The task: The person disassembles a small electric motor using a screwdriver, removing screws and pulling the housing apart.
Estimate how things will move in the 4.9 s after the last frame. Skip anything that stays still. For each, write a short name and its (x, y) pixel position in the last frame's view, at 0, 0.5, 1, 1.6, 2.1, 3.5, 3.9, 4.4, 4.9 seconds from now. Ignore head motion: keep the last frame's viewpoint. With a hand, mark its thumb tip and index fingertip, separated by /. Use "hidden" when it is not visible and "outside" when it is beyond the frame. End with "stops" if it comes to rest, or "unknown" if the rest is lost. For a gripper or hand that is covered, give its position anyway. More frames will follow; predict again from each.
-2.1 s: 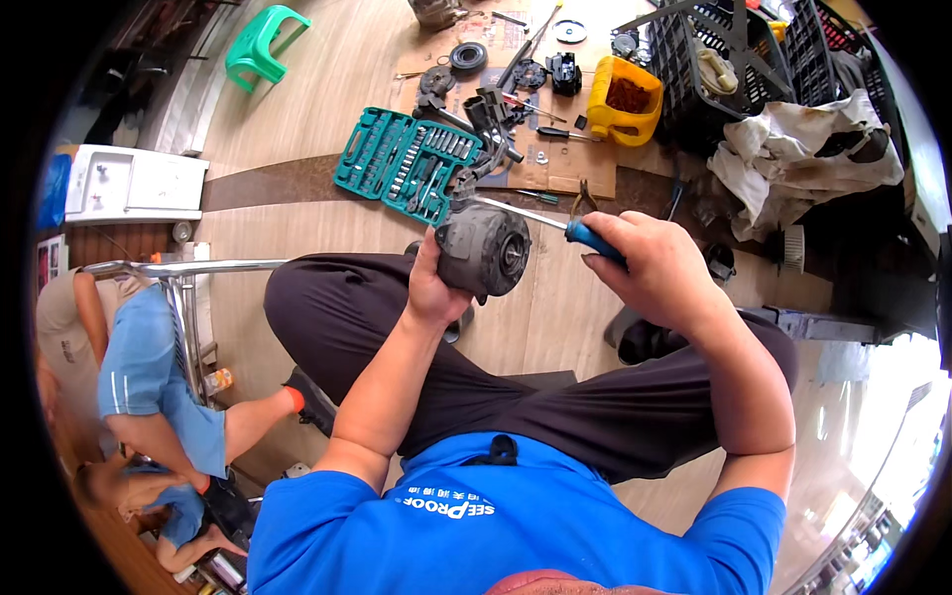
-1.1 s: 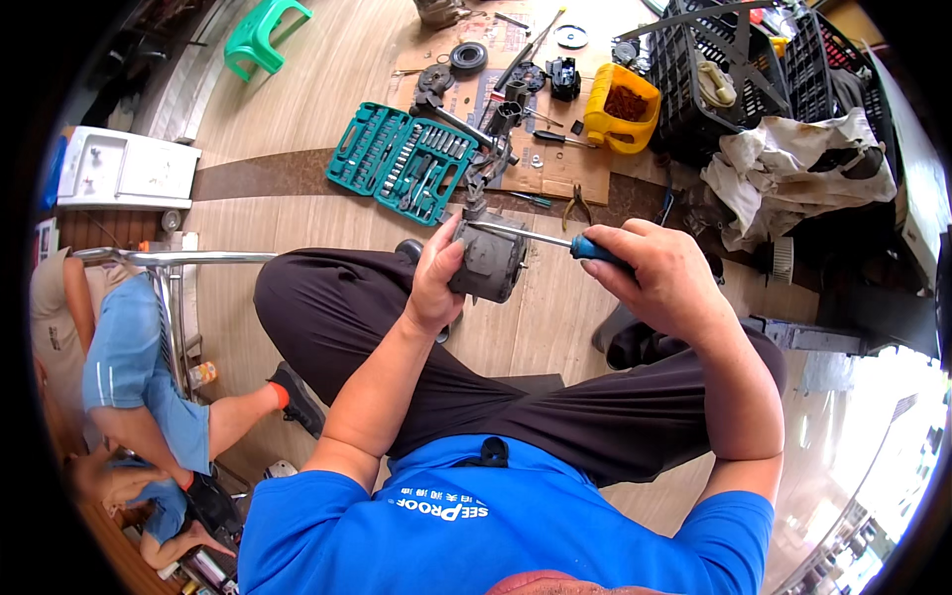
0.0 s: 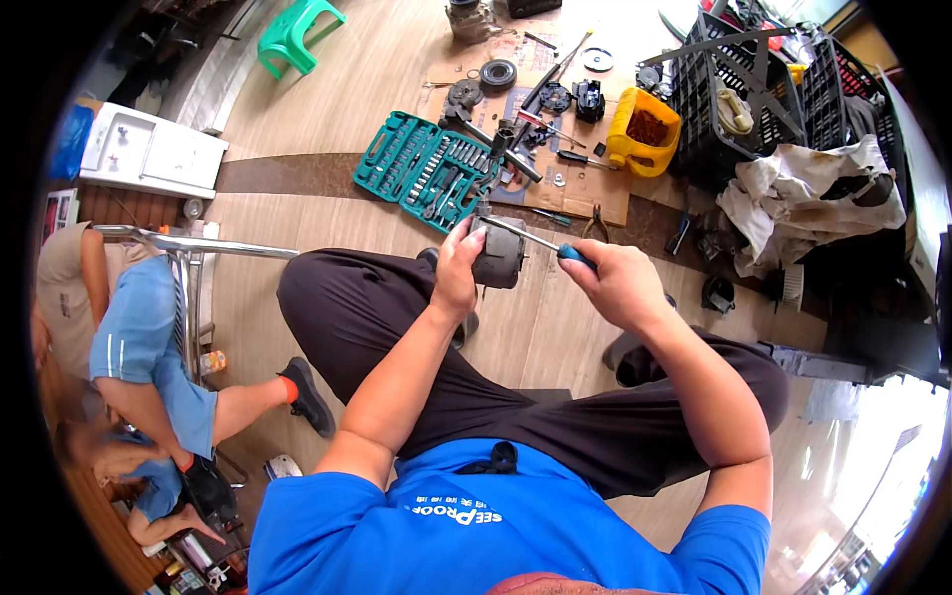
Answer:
small dark electric motor with cable: (497, 253) (499, 252) (491, 233) (488, 235) (500, 236) (548, 290) (567, 293) (570, 306) (551, 304)
blue-handled screwdriver: (562, 251) (561, 247) (588, 254) (567, 267) (577, 265) (593, 244) (595, 240) (586, 245) (575, 238)
left hand: (478, 231)/(492, 213) (481, 226)/(492, 214) (513, 244)/(466, 202) (515, 244)/(457, 202) (525, 253)/(471, 204) (531, 270)/(530, 261) (538, 279)/(541, 279) (527, 274)/(519, 280) (515, 258)/(547, 262)
right hand: (565, 261)/(579, 258) (564, 260)/(585, 260) (599, 271)/(609, 266) (576, 287)/(590, 289) (596, 285)/(591, 269) (579, 265)/(580, 267) (585, 252)/(582, 260) (582, 258)/(581, 268) (570, 253)/(564, 262)

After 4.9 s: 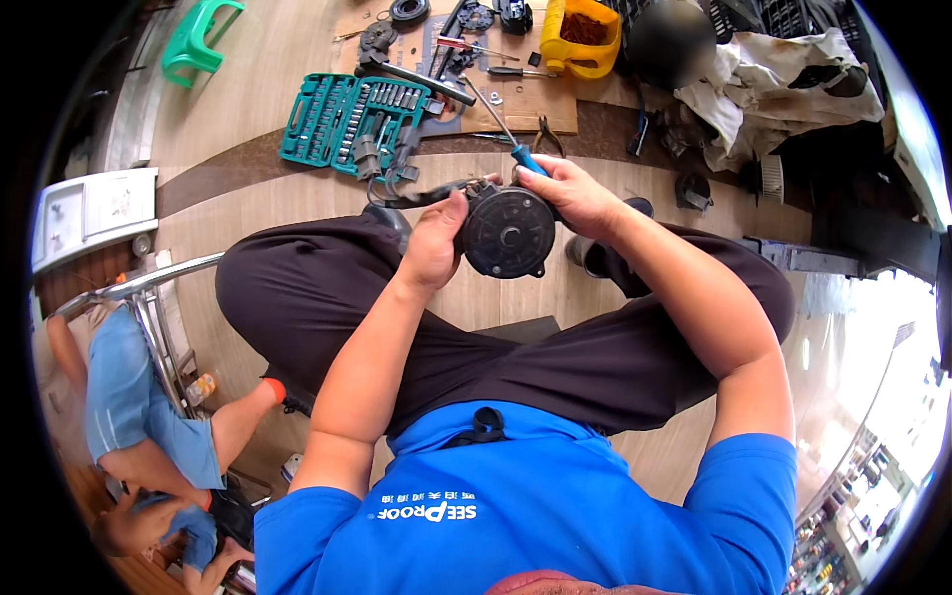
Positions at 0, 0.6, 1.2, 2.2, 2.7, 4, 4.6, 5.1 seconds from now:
small dark electric motor with cable: (507, 231) (495, 305) (499, 329) stops
blue-handled screwdriver: (519, 152) (511, 217) (599, 248) (567, 302) stops
left hand: (453, 188)/(493, 185) (431, 257)/(487, 253) (469, 285)/(501, 292) (465, 275)/(495, 283) (470, 278)/(499, 284) (476, 281)/(499, 286) (474, 283)/(495, 291) (466, 273)/(494, 283)
right hand: (517, 170)/(513, 181) (501, 251)/(508, 248) (581, 253)/(559, 223) (516, 306)/(527, 307) (511, 305)/(526, 307) (510, 307)/(525, 304) (507, 309)/(519, 311) (503, 302)/(515, 305)

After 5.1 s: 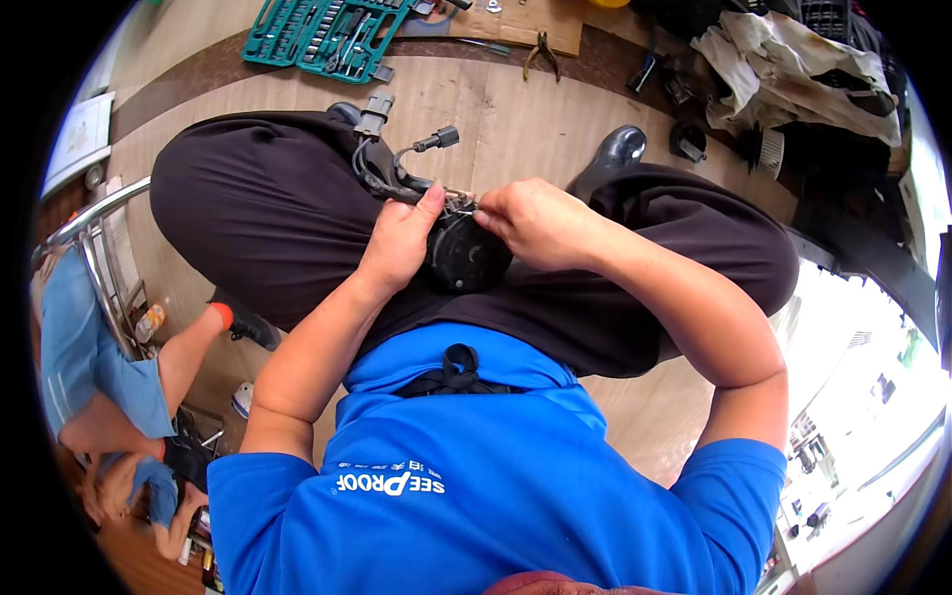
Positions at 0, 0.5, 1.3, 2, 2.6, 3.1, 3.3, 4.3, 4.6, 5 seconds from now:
small dark electric motor with cable: (467, 250) (469, 253) (456, 252) (461, 204) (451, 140) (487, 169) (499, 169) (434, 167) (432, 238) (455, 284)
blue-handled screwdriver: (547, 225) (548, 226) (558, 229) (558, 198) (558, 211) (558, 224) (558, 228) hidden hidden (541, 206)
left hand: (439, 184)/(470, 199) (447, 190)/(472, 205) (437, 191)/(444, 213) (385, 164)/(433, 157) (359, 111)/(406, 94) (432, 67)/(426, 126) (435, 70)/(432, 128) (346, 113)/(400, 95) (361, 184)/(405, 164) (402, 244)/(441, 218)
right hand: (479, 221)/(492, 226) (485, 227)/(497, 231) (475, 226)/(485, 228) (488, 194)/(513, 178) (462, 213)/(495, 100) (544, 118)/(506, 170) (547, 116)/(504, 161) (444, 233)/(480, 124) (469, 207)/(497, 173) (475, 184)/(478, 194)

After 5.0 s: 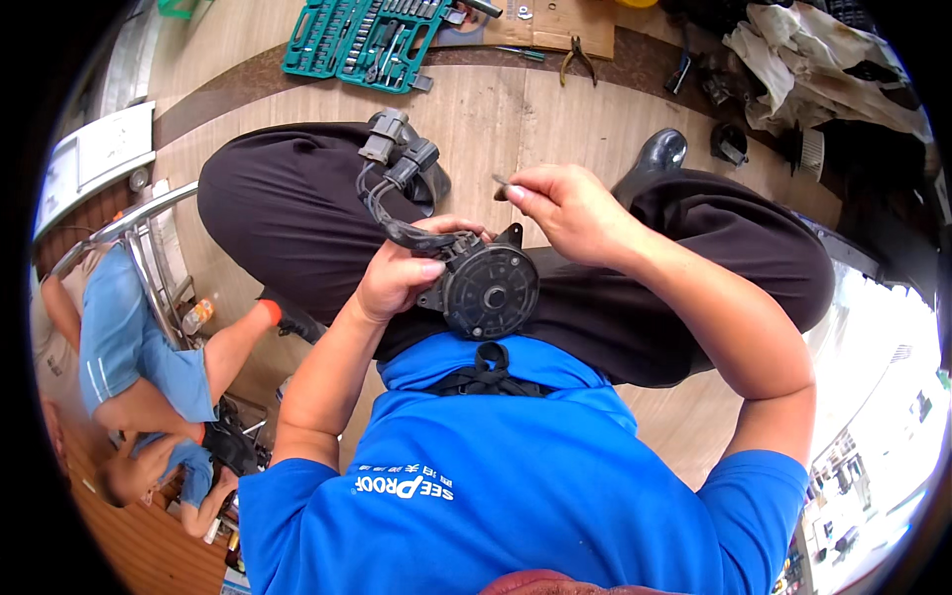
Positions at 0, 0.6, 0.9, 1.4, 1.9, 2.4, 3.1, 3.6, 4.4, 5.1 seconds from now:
small dark electric motor with cable: (488, 289) (480, 262) (483, 270) (485, 273) (479, 269) (477, 268) (474, 270) (472, 264) (478, 265) (483, 267)
blue-handled screwdriver: (573, 213) (593, 226) (598, 219) (602, 221) (593, 234) (584, 236) (587, 232) (582, 218) (587, 226) (575, 226)
left hand: (436, 250)/(476, 225) (434, 193)/(469, 201) (448, 197)/(480, 210) (454, 196)/(469, 201) (454, 196)/(463, 206) (451, 197)/(459, 210) (448, 197)/(454, 210) (456, 216)/(458, 214) (456, 196)/(457, 209) (470, 200)/(464, 221)
right hand: (506, 193)/(511, 202) (508, 241)/(525, 235) (518, 239)/(531, 234) (527, 241)/(530, 236) (514, 242)/(518, 240) (507, 240)/(512, 234) (509, 239)/(512, 231) (502, 240)/(515, 231) (498, 239)/(519, 234) (486, 233)/(520, 237)

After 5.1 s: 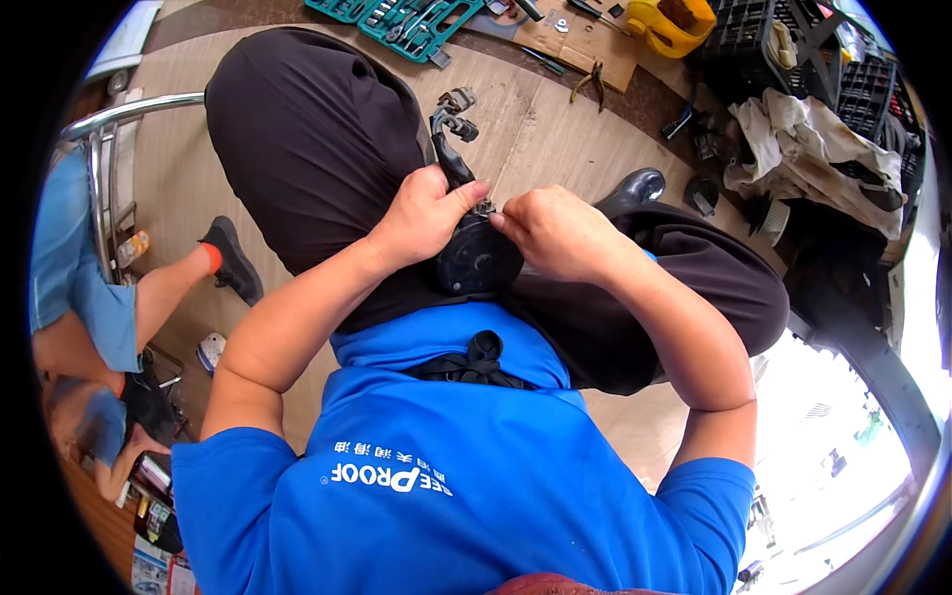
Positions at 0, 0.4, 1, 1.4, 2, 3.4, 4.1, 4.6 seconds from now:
blue-handled screwdriver: (580, 237) (579, 238) (545, 233) (579, 250) (579, 243) (555, 235) (551, 310) (547, 304)
left hand: (485, 185)/(467, 204) (486, 187)/(469, 203) (469, 180)/(450, 202) (468, 177)/(456, 209) (475, 180)/(460, 209) (467, 177)/(455, 208) (472, 181)/(463, 200) (468, 175)/(455, 204)
right hand: (494, 222)/(522, 235) (493, 224)/(517, 237) (476, 219)/(497, 232) (501, 240)/(517, 248) (500, 234)/(516, 234) (503, 224)/(517, 233) (531, 335)/(541, 273) (554, 334)/(552, 283)

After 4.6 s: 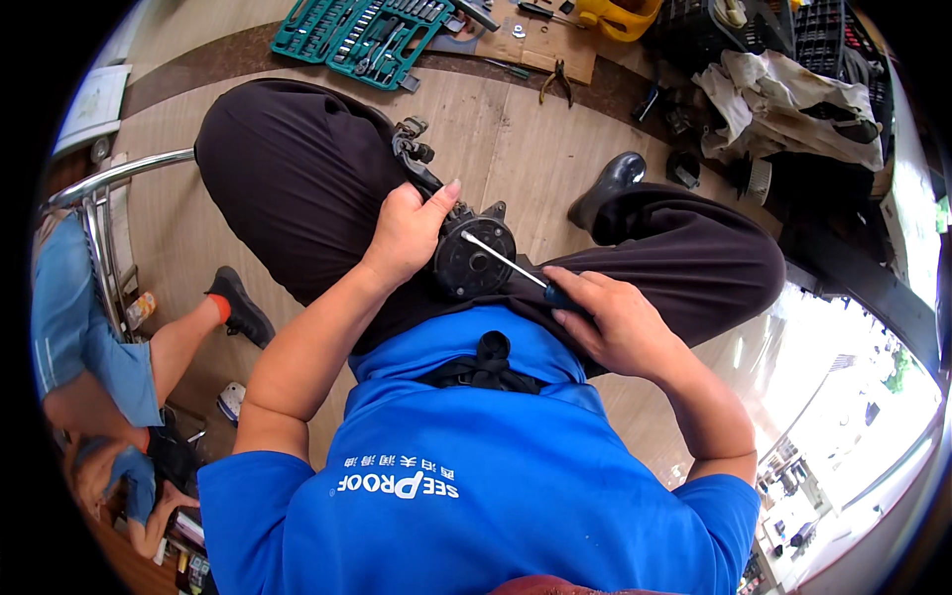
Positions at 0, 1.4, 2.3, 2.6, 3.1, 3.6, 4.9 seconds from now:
small dark electric motor with cable: (473, 256) (468, 252) (406, 84) (410, 95) (418, 84) (457, 195) (465, 256)
blue-handled screwdriver: (547, 289) (521, 273) (573, 122) (568, 109) stops
small green-and-black screwdriver: (509, 68) (509, 68) (509, 68) (509, 68) (488, 56) (522, 160) (484, 218)
left hand: (454, 185)/(447, 215) (444, 180)/(435, 215) (340, 15)/(354, 27) (353, 35)/(363, 53) (364, 21)/(376, 41) (434, 102)/(433, 137) (446, 177)/(440, 210)
right hand: (561, 319)/(550, 271) (533, 300)/(521, 267) (573, 110)/(575, 109) (527, 84)/(530, 78) (488, 66)/(490, 62) (536, 180)/(513, 153) (506, 246)/(483, 212)

